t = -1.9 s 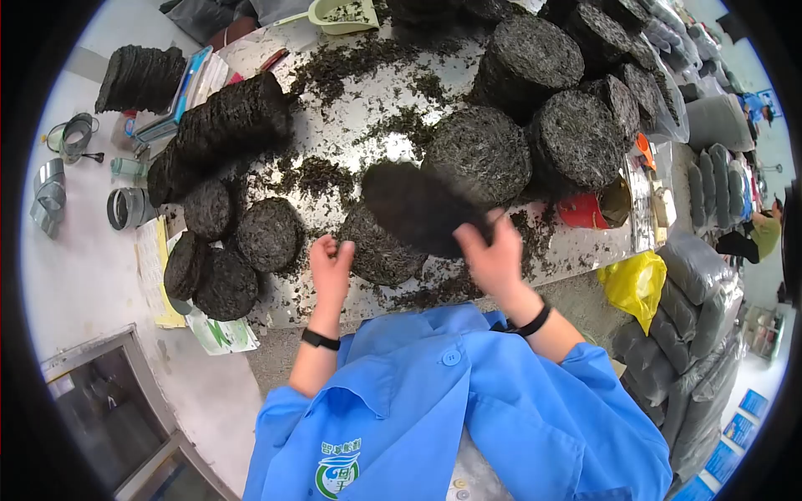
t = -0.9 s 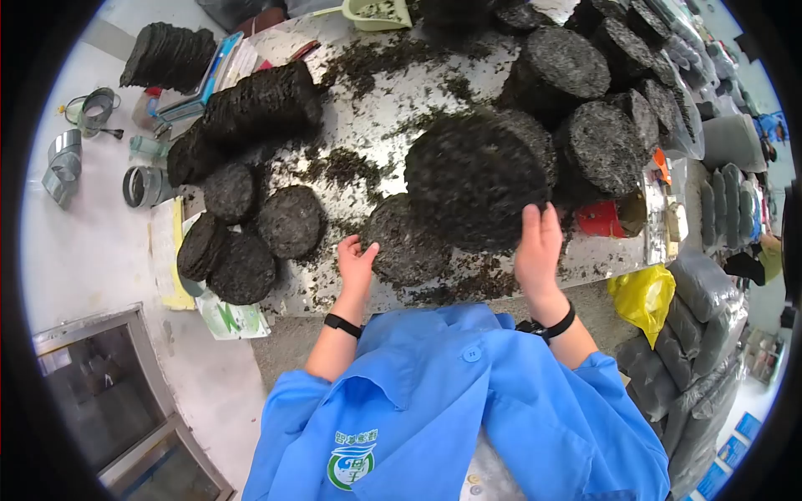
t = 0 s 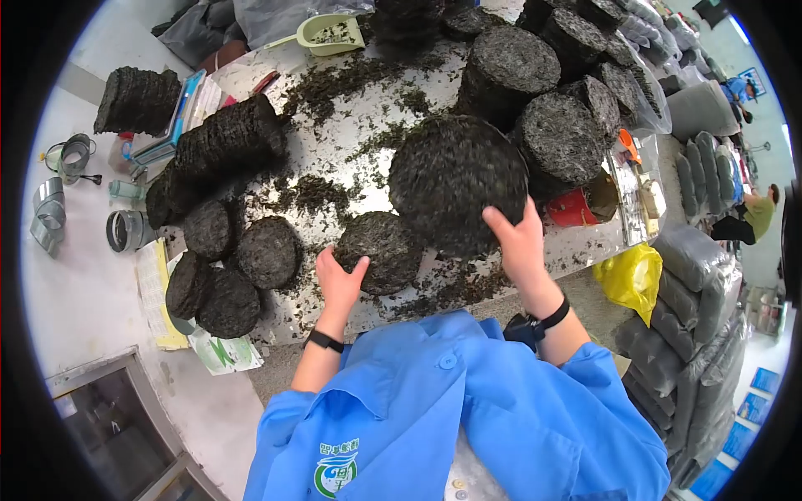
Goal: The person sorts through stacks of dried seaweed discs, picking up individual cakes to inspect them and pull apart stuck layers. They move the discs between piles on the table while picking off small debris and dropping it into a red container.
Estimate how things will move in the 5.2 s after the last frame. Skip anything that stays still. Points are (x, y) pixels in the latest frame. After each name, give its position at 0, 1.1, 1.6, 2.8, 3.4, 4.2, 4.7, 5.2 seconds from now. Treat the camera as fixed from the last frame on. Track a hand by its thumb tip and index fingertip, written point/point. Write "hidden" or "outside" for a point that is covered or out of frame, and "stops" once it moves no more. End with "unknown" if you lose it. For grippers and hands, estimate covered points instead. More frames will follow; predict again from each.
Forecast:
dried seaweed disc: (380, 252) (452, 184) (459, 174) hidden hidden hidden hidden hidden
dried seaweed disc: hidden (373, 257) (369, 259) (484, 168) stops
dried seaweed disc: hidden hidden hidden (376, 246) (360, 268) (508, 261) (648, 243) (653, 209)
left hand: (360, 259)/(329, 246) (361, 275)/(329, 259) (344, 267)/(342, 260) (349, 250)/(336, 243) (349, 254)/(328, 243) (452, 270)/(441, 231) (621, 267)/(630, 256) (634, 234)/(639, 231)
right hand: (487, 209)/(500, 188) (483, 196)/(493, 178) (404, 292)/(383, 269) (398, 284)/(378, 256) (390, 295)/(372, 268) (545, 288)/(533, 261) (640, 271)/(636, 255) (649, 229)/(648, 220)

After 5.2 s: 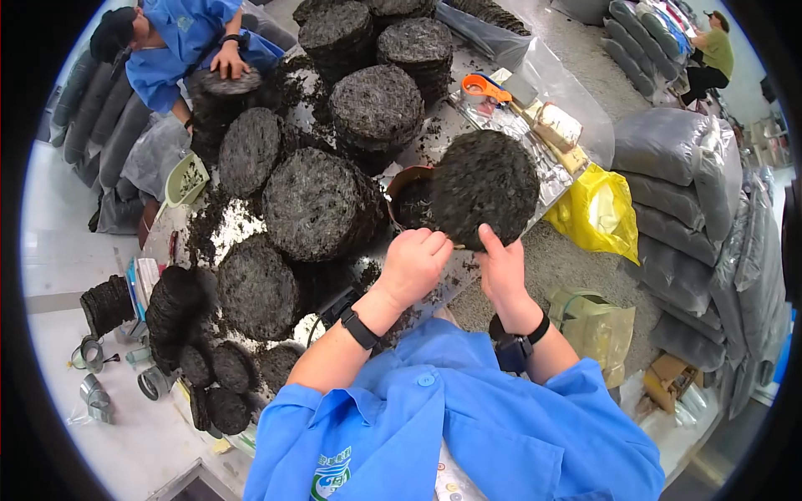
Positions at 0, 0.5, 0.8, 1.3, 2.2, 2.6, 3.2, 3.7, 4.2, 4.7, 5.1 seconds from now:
dried seaweed disc: (485, 189) (513, 175) (501, 182) (501, 192) (463, 196) (486, 185) (536, 178) (503, 188) (516, 183) (474, 271) (460, 267)
left hand: (444, 258)/(446, 253) (470, 213)/(469, 211) (478, 229)/(476, 222) (468, 210)/(468, 207) (474, 204)/(476, 201) (476, 212)/(475, 209) (436, 191)/(437, 182) (488, 238)/(490, 229) (462, 211)/(461, 205) (462, 247)/(476, 227) (465, 261)/(468, 254)
right hand: (483, 227)/(488, 207) (524, 211)/(517, 193) (498, 231)/(495, 207) (513, 230)/(506, 211) (503, 217)/(502, 206) (506, 195)/(507, 189) (563, 209)/(563, 192) (520, 217)/(523, 202) (534, 216)/(539, 197) (529, 271)/(506, 234) (485, 272)/(480, 249)

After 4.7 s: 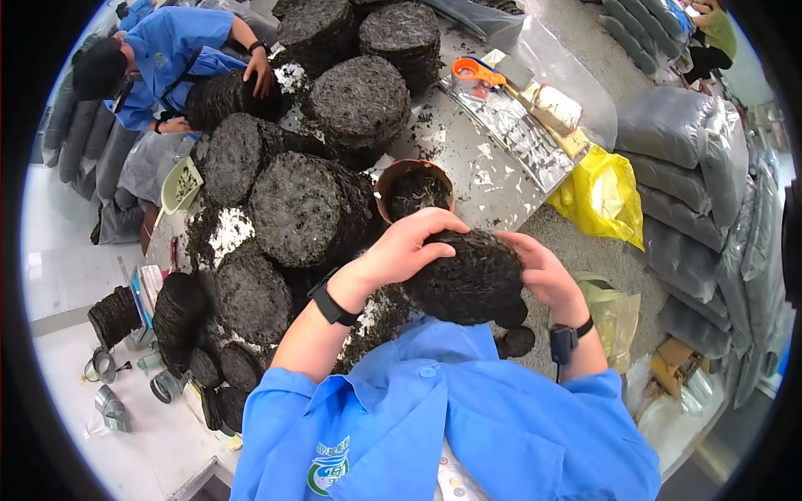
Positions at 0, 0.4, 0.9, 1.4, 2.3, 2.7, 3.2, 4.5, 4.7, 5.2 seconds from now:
dried seaweed disc: (464, 276) (451, 269) (451, 277) (453, 276) (339, 343) (224, 403) (214, 416) (215, 379) (209, 390) (200, 401)
dried seaweed disc: (286, 367) (286, 367) (286, 367) (286, 367) (286, 367) hidden hidden (241, 378) (237, 374) (228, 365)
left hand: (450, 251)/(464, 229) (455, 263)/(458, 256) (435, 212)/(434, 213) (458, 265)/(455, 260) (285, 341)/(320, 325) (221, 433)/(233, 392) (223, 425)/(230, 399) (217, 416)/(206, 403) (215, 416)/(219, 402) (227, 415)/(213, 403)
right hand: (522, 276)/(498, 234) (477, 273)/(472, 247) (483, 276)/(477, 254) (480, 280)/(477, 252) (386, 322)/(374, 285) (265, 432)/(226, 404) (250, 447)/(216, 409) (223, 352)/(224, 357) (222, 367)/(224, 352) (214, 408)/(207, 382)

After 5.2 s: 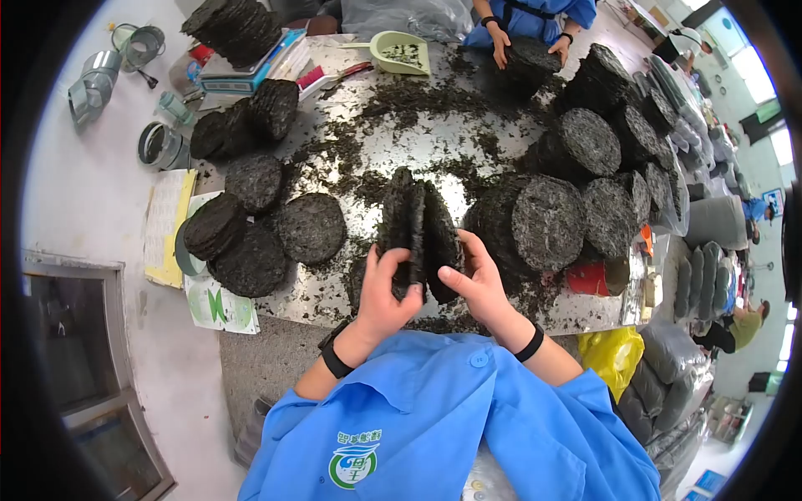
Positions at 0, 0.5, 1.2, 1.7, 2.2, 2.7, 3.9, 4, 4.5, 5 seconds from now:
dried seaweed disc: (440, 242) (566, 206) (566, 206) hidden hidden hidden hidden hidden hidden hidden
dried seaweed disc: (399, 228) (396, 247) (423, 254) (591, 224) (567, 207) (567, 207) hidden hidden hidden hidden
dried seaweed disc: hidden hidden hidden (392, 285) (358, 261) (394, 260) (617, 208) (587, 201) stops
dried seaweed disc: hidden hidden hidden hidden (417, 270) hidden (458, 272) (450, 271) (408, 235) (639, 181)
left hand: (415, 288)/(407, 255) (340, 254)/(345, 232) (393, 263)/(377, 228) (402, 302)/(377, 266) (363, 283)/(360, 279) (387, 310)/(388, 276) (471, 289)/(456, 261) (455, 310)/(449, 270) (378, 272)/(385, 261) (491, 220)/(487, 197)
right hand: (443, 268)/(447, 231) (559, 246)/(585, 213) (584, 247)/(613, 223) (593, 266)/(604, 248) (421, 305)/(427, 283) (415, 319)/(413, 267) (620, 262)/(634, 244) (598, 258)/(611, 231) (523, 309)/(520, 280) (633, 233)/(650, 217)

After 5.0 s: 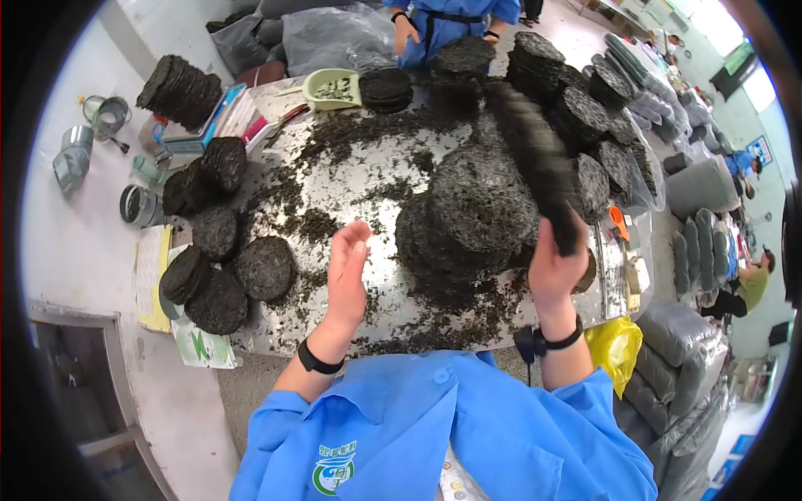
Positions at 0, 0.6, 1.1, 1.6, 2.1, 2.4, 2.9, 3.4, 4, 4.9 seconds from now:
dried seaweed disc: (533, 163) (465, 206) hidden hidden hidden hidden hidden hidden hidden hidden
tall stack of seaweed discs: (460, 228) (450, 232) (368, 265) (354, 299) (367, 303) (367, 315) (370, 296) (378, 292) (439, 171) (437, 168)
left hand: (359, 243)/(362, 221) (468, 242)/(471, 207) (287, 244)/(292, 237) (255, 301)/(266, 298) (274, 313)/(279, 304) (289, 311)/(300, 306) (275, 303)/(287, 293) (281, 301)/(297, 296) (464, 182)/(466, 143) (440, 169)/(444, 158)
right hand: (538, 225)/(556, 201) (484, 268)/(476, 268) (453, 260)/(438, 257) (467, 261)/(455, 264) (468, 254)/(450, 253) (444, 281)/(431, 284) (459, 287)/(451, 267) (466, 280)/(447, 284) (448, 237)/(454, 239) (475, 289)/(470, 295)

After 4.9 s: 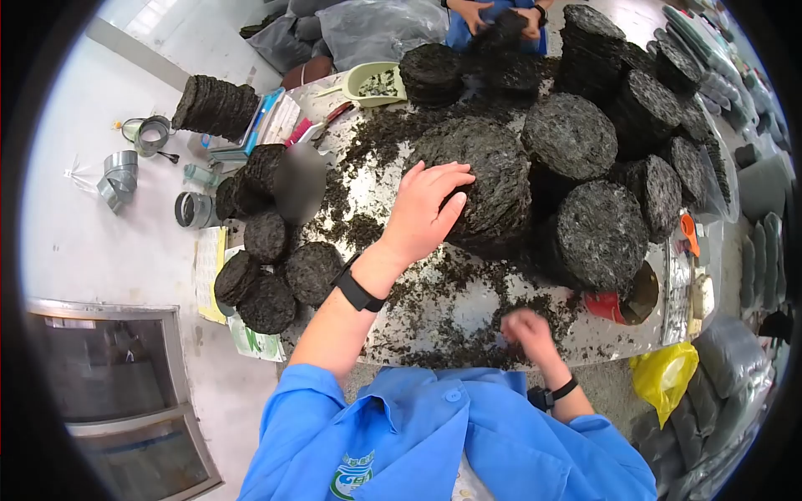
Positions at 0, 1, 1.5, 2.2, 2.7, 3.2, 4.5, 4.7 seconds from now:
tall stack of seaweed discs: (471, 185) (482, 197) stops
small bunch of seaweed discs: hidden (695, 169) (675, 180) hidden hidden hidden hidden hidden
short stack of seaweed discs: (236, 278) (236, 278) (236, 278) (236, 278) (235, 278) (241, 273) (313, 287) (317, 286)
left hand: (462, 198)/(470, 181) (449, 205)/(433, 173) (422, 192)/(415, 171) (372, 261)/(369, 254) (233, 303)/(232, 314) (228, 289)/(225, 283) (296, 303)/(299, 288) (297, 303)/(304, 283)
right hand: (514, 319)/(510, 324) (715, 197)/(706, 186) (690, 205)/(686, 205) (707, 244)/(702, 238) (398, 348)/(397, 341) (237, 313)/(229, 282) (300, 316)/(307, 280) (308, 316)/(323, 280)

